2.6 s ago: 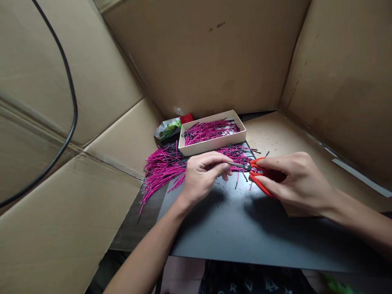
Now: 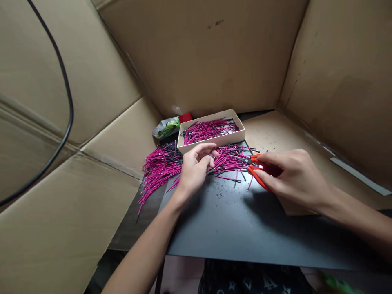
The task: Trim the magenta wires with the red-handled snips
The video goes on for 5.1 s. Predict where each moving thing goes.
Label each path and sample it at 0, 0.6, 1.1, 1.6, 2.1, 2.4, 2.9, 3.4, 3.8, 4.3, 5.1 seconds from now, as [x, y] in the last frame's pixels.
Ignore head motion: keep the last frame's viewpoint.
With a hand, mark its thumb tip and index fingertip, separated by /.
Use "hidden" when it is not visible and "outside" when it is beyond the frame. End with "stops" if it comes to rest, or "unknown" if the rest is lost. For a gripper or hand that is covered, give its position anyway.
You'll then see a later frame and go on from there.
magenta wire with black tip: [214, 156] [228, 158] [229, 162] [230, 163] [230, 164] stops
left hand: [211, 158]/[218, 147] [228, 162]/[226, 161] [230, 165]/[229, 165] [230, 165]/[230, 166] [231, 166]/[228, 165] [231, 167]/[228, 166] stops

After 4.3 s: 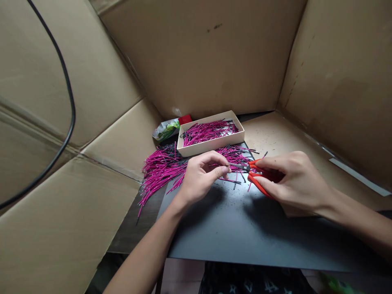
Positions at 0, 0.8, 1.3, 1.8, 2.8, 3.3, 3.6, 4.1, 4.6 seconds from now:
magenta wire with black tip: [229, 180] [229, 180] [229, 180] [229, 180] [229, 180] [230, 181] [232, 173] [230, 164] [230, 166]
left hand: [232, 169]/[230, 170] [232, 171]/[229, 170] [232, 170]/[229, 170] [233, 171]/[227, 170] [206, 160]/[203, 162] [227, 178]/[229, 178] [229, 174]/[230, 178] [227, 167]/[226, 168] [229, 168]/[230, 170]

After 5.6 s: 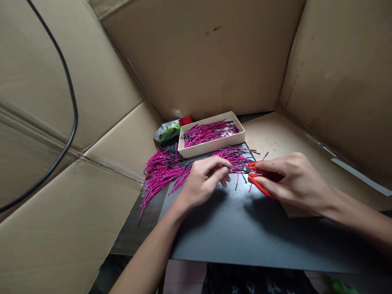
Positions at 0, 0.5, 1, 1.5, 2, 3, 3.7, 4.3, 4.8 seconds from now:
right hand: [257, 177]/[255, 180] [256, 178]/[256, 183] [257, 178]/[257, 182] [257, 178]/[262, 185] [257, 178]/[259, 184] [254, 176]/[255, 178] [254, 177]/[258, 183] [254, 177]/[262, 184] [255, 178]/[257, 182]

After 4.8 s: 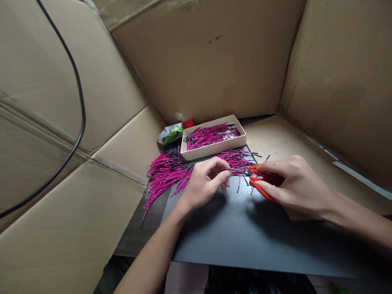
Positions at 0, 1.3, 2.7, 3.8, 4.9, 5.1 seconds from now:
left hand: [233, 173]/[230, 174] [234, 173]/[229, 174] [219, 170]/[219, 174] [215, 163]/[216, 166] [217, 169]/[211, 174] [217, 173]/[211, 178]
right hand: [257, 180]/[258, 185] [256, 181]/[254, 183] [256, 176]/[255, 175] stops

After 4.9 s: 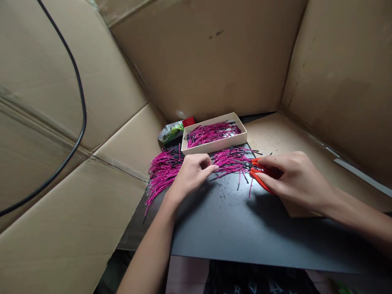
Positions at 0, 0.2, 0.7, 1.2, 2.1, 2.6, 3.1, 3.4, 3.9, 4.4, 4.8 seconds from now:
magenta wire with black tip: hidden hidden hidden hidden [224, 164] [218, 162] [226, 164] [232, 165] stops
left hand: [217, 166]/[211, 172] [217, 170]/[212, 175] [228, 175]/[223, 174] [215, 176]/[235, 166] [223, 166]/[225, 165] [218, 165]/[218, 159] [225, 166]/[223, 163] [230, 171]/[233, 172] stops

